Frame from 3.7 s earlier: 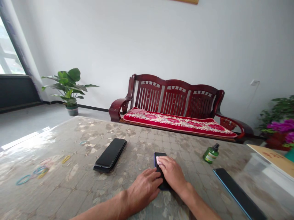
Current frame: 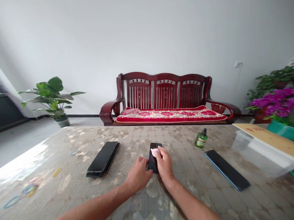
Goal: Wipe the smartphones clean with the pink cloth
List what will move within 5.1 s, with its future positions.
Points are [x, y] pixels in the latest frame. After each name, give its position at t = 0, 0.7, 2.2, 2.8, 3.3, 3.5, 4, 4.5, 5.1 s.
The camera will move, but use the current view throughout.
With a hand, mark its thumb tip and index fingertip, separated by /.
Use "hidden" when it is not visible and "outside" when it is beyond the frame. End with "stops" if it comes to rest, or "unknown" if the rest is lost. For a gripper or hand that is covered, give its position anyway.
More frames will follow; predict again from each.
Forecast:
purple-blue smartphone: [155, 158] [156, 156] [151, 157] [150, 154] [149, 155] [150, 154] [151, 153] [154, 148] [151, 150]
small pink cloth: [155, 152] [157, 150] [146, 155] [148, 151] [160, 147] [160, 146] [166, 145] [167, 140] [155, 141]
left hand: [148, 171]/[149, 164] [151, 159]/[153, 161] [144, 158]/[145, 158] [144, 155]/[145, 155] [145, 154]/[145, 154] [151, 152]/[151, 154] [158, 148]/[156, 151] [152, 145]/[155, 145] [152, 144]/[154, 143]
right hand: [157, 151]/[155, 150] [160, 148]/[156, 147] [151, 158]/[145, 152] [152, 154]/[146, 149] [164, 149]/[159, 145] [163, 149]/[159, 145] [167, 145]/[164, 143] [168, 142]/[165, 138] [160, 145]/[155, 138]

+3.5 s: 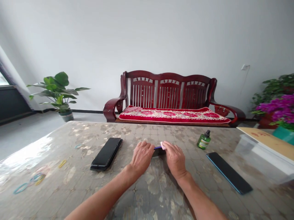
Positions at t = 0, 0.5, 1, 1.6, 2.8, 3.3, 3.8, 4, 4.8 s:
purple-blue smartphone: [152, 152] [154, 151] [157, 147] [154, 149] [152, 147] [154, 149] [155, 154] stops
small pink cloth: [163, 145] [168, 145] [170, 140] [159, 140] [161, 138] [160, 140] [150, 151] [149, 150] [152, 149]
left hand: [153, 150]/[153, 153] [160, 147]/[158, 150] [155, 143]/[158, 143] [156, 142]/[157, 142] [147, 141]/[149, 141] [145, 145]/[147, 145] [147, 155]/[148, 155] [148, 153]/[148, 154] [146, 152]/[146, 154]
right hand: [166, 148]/[162, 144] [169, 145]/[167, 143] [171, 141]/[168, 138] [164, 144]/[159, 136] [164, 141]/[160, 135] [161, 143]/[158, 138] [153, 152]/[150, 151] [151, 154]/[147, 148] [157, 153]/[151, 146]

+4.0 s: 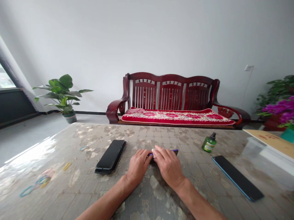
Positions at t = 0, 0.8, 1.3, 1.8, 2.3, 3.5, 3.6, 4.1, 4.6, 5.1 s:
purple-blue smartphone: [160, 156] [159, 156] [159, 155] [158, 156] [163, 154] [158, 160] [159, 161] [157, 161] [156, 161] [157, 158]
small pink cloth: [154, 153] [157, 152] [158, 152] [174, 146] [178, 145] [172, 145] [171, 147] [170, 146] [169, 147] [173, 147]
left hand: [152, 155]/[153, 157] [151, 154]/[150, 157] [150, 154]/[150, 156] [149, 153]/[148, 154] [155, 152]/[155, 153] [168, 162]/[165, 165] [169, 164]/[167, 167] [167, 169]/[166, 158] [164, 166]/[163, 156] [164, 158]/[159, 151]
right hand: [156, 156]/[152, 151] [162, 156]/[155, 149] [162, 156]/[156, 148] [176, 149]/[173, 145] [178, 146]/[174, 143] [173, 144]/[170, 141] [171, 145]/[169, 143] [170, 146]/[168, 143] [170, 145]/[167, 145] [173, 147]/[171, 146]

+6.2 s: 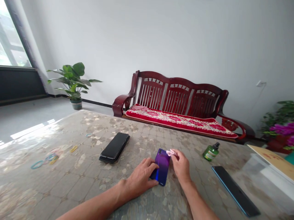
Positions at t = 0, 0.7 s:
right hand: [172, 153]/[171, 150] [167, 156]/[163, 154]

